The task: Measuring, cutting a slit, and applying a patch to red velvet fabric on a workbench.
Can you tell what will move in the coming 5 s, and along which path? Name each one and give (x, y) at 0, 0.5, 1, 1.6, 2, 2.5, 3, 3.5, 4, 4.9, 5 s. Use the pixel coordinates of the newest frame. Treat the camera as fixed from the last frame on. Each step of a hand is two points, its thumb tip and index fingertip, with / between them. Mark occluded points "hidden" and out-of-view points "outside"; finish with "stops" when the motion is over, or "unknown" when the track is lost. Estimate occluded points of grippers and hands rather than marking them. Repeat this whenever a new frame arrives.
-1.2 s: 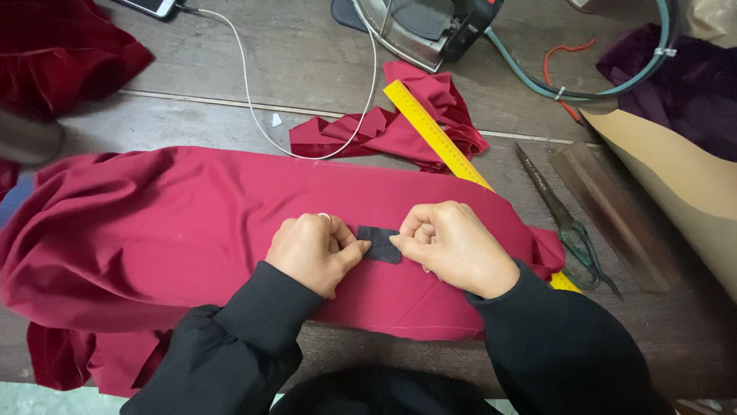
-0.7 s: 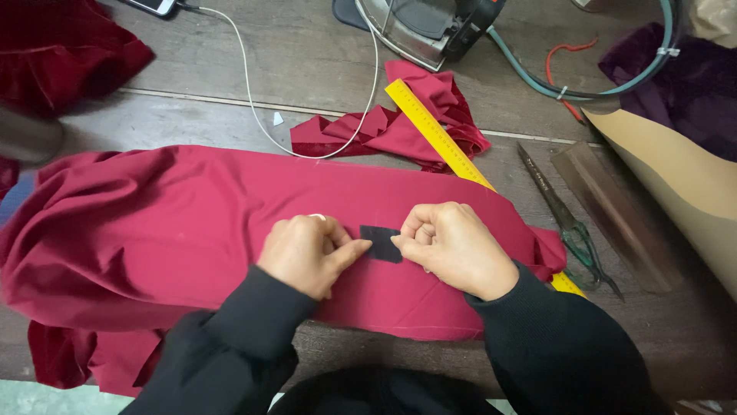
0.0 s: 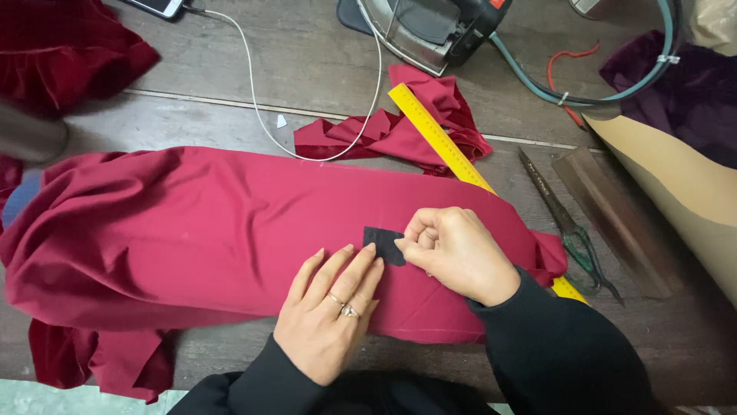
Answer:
small black fabric patch: (383, 246) (384, 251) (384, 247) (381, 244) (377, 251) (413, 253) (477, 254) (523, 212) (535, 198) (540, 196) (543, 197)
large green-handled tailor's scissors: (569, 231) (569, 231) (569, 231) (569, 231) (569, 231) (569, 231) (564, 226) (572, 219) (667, 247) (647, 260) (653, 261)
left hand: (373, 291)/(383, 262) (377, 286)/(384, 262) (374, 286)/(385, 258) (321, 278)/(319, 252) (335, 266)/(322, 231) (420, 266)/(405, 259) (468, 260)/(461, 264) (515, 216)/(505, 219) (525, 200)/(522, 205) (531, 195)/(528, 198) (530, 197)/(533, 200)
right hand: (400, 247)/(411, 254) (400, 252)/(413, 255) (473, 167)/(480, 173) (387, 231)/(391, 222) (383, 240)/(389, 240) (514, 230)/(507, 211) (576, 269)/(584, 235) (586, 269)/(590, 220) (628, 275)/(628, 268) (664, 299)/(624, 294) (669, 298)/(625, 297)

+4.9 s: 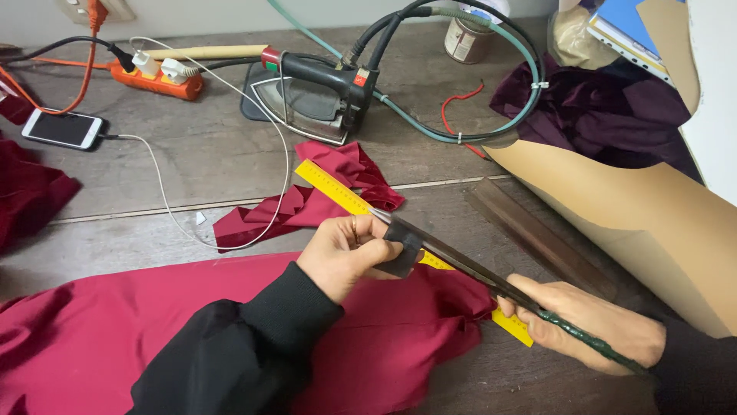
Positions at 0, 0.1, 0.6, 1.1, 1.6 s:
right hand: (524, 328)/(513, 323) (526, 326)/(513, 326) (520, 319)/(526, 324) (511, 311)/(527, 322) (539, 322)/(517, 321)

